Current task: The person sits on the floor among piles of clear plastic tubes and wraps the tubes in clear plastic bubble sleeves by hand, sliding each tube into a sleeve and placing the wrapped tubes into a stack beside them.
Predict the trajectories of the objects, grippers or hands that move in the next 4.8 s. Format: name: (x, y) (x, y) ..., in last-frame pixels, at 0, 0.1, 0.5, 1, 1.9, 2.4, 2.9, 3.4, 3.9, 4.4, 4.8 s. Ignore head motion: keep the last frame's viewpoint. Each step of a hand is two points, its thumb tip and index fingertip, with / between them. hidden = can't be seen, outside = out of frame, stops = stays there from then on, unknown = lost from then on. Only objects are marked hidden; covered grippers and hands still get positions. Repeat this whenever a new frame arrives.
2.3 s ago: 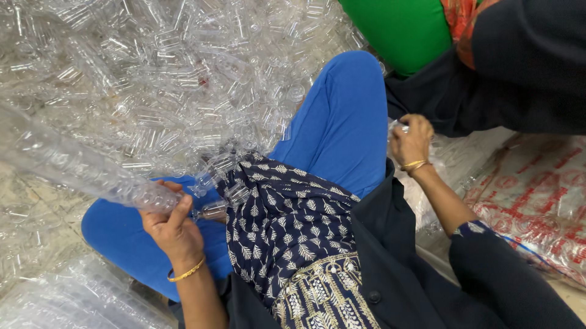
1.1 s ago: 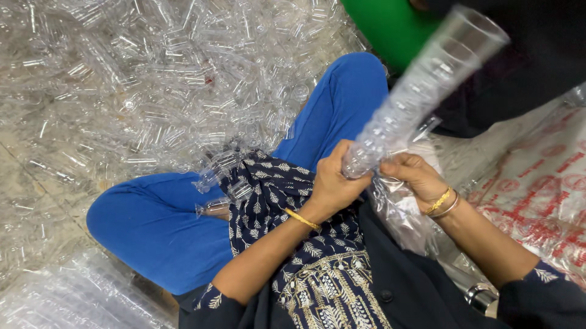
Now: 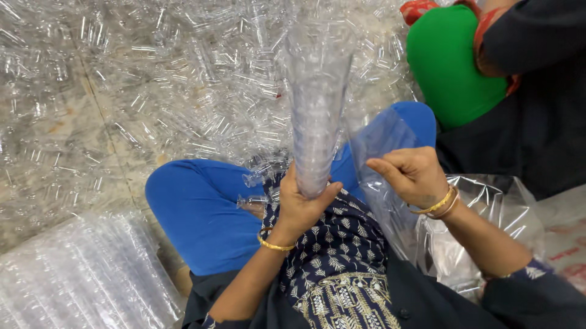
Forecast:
stack of clear plastic tubes: (317, 114) (319, 118) (317, 132) (323, 156) (298, 158) (276, 140) (299, 150) (292, 187) stops
clear plastic sleeve bag: (389, 183) (392, 181) (381, 183) (383, 190) (340, 106) (327, 80) (262, 187) (252, 247) (266, 249) (277, 226) (277, 226)
left hand: (340, 185)/(323, 163) (337, 189)/(322, 168) (333, 198)/(316, 173) (317, 198)/(301, 176) (255, 210)/(239, 193) (255, 208)/(243, 179) (301, 202)/(296, 184) (295, 229)/(295, 219) (146, 216)/(147, 209) (242, 124)/(219, 105) (231, 98)/(221, 80)
right hand: (371, 164)/(385, 171) (371, 164)/(373, 168) (346, 181)/(343, 185) (332, 187)/(336, 180) (352, 138)/(341, 84) (312, 189)/(257, 159) (262, 312)/(198, 310) (257, 262)/(230, 237) (281, 230)/(265, 216) (283, 119)/(284, 99) (297, 101)/(307, 80)

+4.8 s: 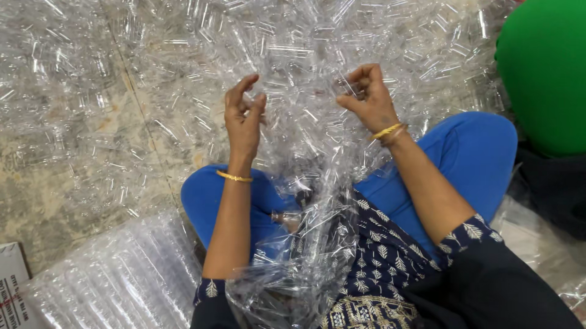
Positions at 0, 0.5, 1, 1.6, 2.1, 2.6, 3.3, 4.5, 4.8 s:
stack of clear plastic tubes: (348, 89) (324, 119) (325, 128) (314, 143) (370, 97) (359, 101) (378, 83) (297, 137) (304, 164)
left hand: (265, 99)/(255, 78) (333, 148)/(324, 111) (250, 110)/(260, 102) (310, 137)/(289, 99) (250, 38)/(213, 16) (299, 69)/(281, 35) (301, 81)/(287, 50) (260, 146)/(234, 100) (228, 146)/(228, 138)
right hand: (339, 99)/(353, 74) (332, 136)/(329, 93) (340, 128)/(319, 117) (325, 143)/(307, 133) (397, 85)/(349, 81) (386, 77)/(343, 77) (408, 66)/(367, 62) (335, 160)/(324, 141) (342, 168)/(316, 169)

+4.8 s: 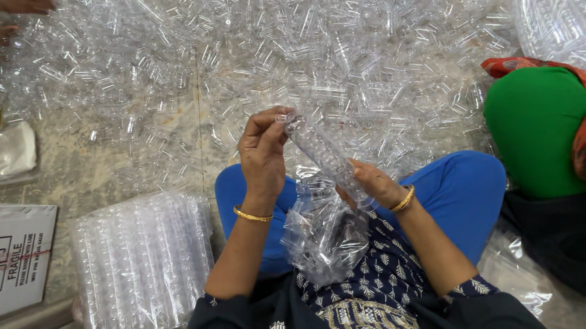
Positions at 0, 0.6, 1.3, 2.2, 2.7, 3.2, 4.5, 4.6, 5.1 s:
clear plastic sleeve bag: (325, 228) (325, 228) (324, 220) (292, 226) (289, 244) (328, 215) stops
stack of clear plastic tubes: (328, 158) (315, 156) (277, 227) (314, 218) hidden hidden hidden hidden hidden
stack of clear plastic tubes: hidden hidden hidden hidden hidden hidden (365, 113) (373, 117) (394, 107)
left hand: (278, 125)/(279, 120) (287, 160)/(278, 116) (245, 241)/(241, 214) (281, 254)/(291, 233) (225, 197)/(227, 185) (295, 128)/(299, 117) (361, 107)/(357, 89) (363, 113)/(365, 95) (324, 115)/(331, 95)
right hand: (357, 171)/(334, 174) (343, 180)/(345, 154) (345, 231)/(321, 221) (263, 312)/(219, 262) (309, 208)/(296, 200) (360, 121)/(362, 102) (368, 123)/(364, 116) (381, 119)/(368, 112) (408, 95)/(386, 99)

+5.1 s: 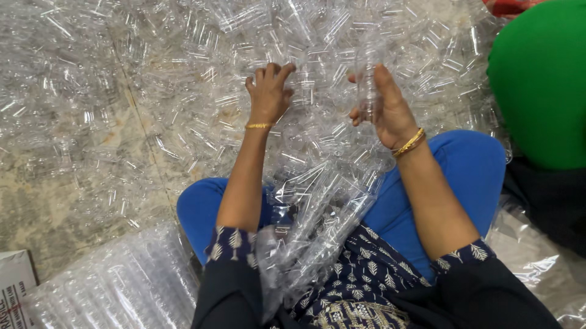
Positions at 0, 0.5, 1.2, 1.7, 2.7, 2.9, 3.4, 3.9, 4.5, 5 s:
stack of clear plastic tubes: (369, 84) (366, 89) (371, 89) (363, 93) (352, 106) (357, 97) (367, 81) (361, 82) (389, 86) (341, 98)
clear plastic tube: hidden hidden hidden (261, 97) (295, 126) (261, 127) outside hidden hidden hidden
left hand: (291, 93)/(294, 67) (305, 107)/(294, 74) (269, 88)/(261, 79) (257, 97)/(262, 81) (308, 139)/(304, 120) (276, 141)/(274, 125) outside (16, 197)/(7, 191) (222, 76)/(225, 67) (305, 112)/(310, 81)
right hand: (384, 69)/(359, 72) (387, 70)/(349, 82) (395, 65)/(351, 77) (386, 69)/(345, 83) (370, 86)/(331, 106) (378, 76)/(339, 99) (386, 56)/(354, 86) (382, 64)/(351, 91) (413, 61)/(374, 81) (356, 82)/(333, 89)

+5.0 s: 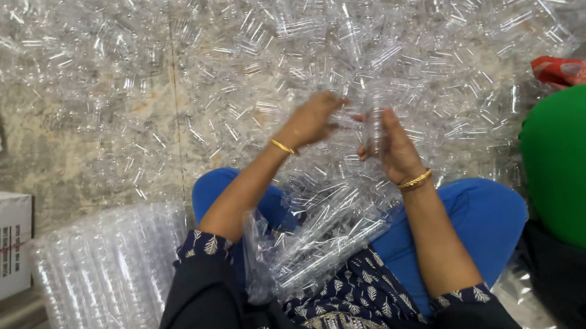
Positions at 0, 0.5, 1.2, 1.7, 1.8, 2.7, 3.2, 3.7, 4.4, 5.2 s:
clear plastic sleeve bag: (316, 238) (316, 238) (316, 238) (316, 238) (316, 238) (316, 238) (316, 238) (316, 238) (316, 238) (286, 251)
stack of clear plastic tubes: (375, 123) (460, 110) (470, 112) (465, 112) (461, 112) (383, 137) (319, 142) (307, 172) (227, 195) (287, 249)
left hand: (334, 127)/(347, 100) (369, 93)/(366, 70) (418, 93)/(427, 66) (377, 84)/(373, 62) (379, 86)/(370, 64) (328, 90)/(341, 64) (262, 137)/(267, 116) (250, 169)/(248, 164) (237, 226)/(219, 202) (263, 284)/(241, 244)
right hand: (395, 112)/(368, 113) (496, 101)/(452, 96) (502, 108)/(456, 96) (508, 105)/(462, 95) (500, 103)/(456, 94) (394, 140)/(371, 133) (352, 164)/(363, 137) (344, 176)/(354, 157) (269, 327)/(258, 297) outside/(213, 327)

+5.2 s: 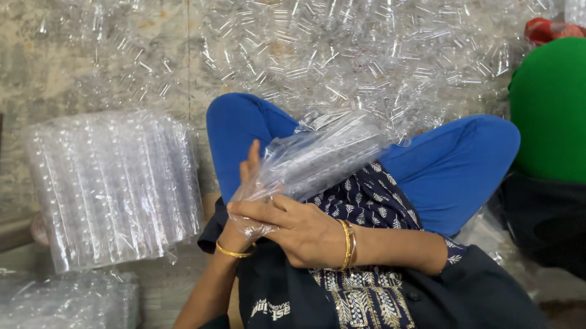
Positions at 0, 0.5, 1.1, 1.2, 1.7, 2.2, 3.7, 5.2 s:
clear plastic sleeve bag: (307, 166) (302, 183) stops
stack of clear plastic tubes: (311, 160) (308, 174) hidden hidden hidden hidden hidden hidden
stack of clear plastic tubes: hidden hidden hidden hidden hidden (403, 55) (428, 68) (380, 67)
left hand: (283, 195)/(267, 151) (270, 206)/(271, 193) (232, 65)/(226, 64) (234, 53)/(221, 56) (320, 71)/(300, 37) (321, 50)/(307, 5) (345, 86)/(336, 78) (375, 68)/(377, 49)
right hand: (286, 234)/(245, 215) (279, 273)/(230, 263) (324, 211)/(303, 178) (366, 130)/(364, 106) (357, 90)/(367, 66) (392, 69)/(408, 39) (458, 47)/(420, 49) (368, 83)/(386, 56)

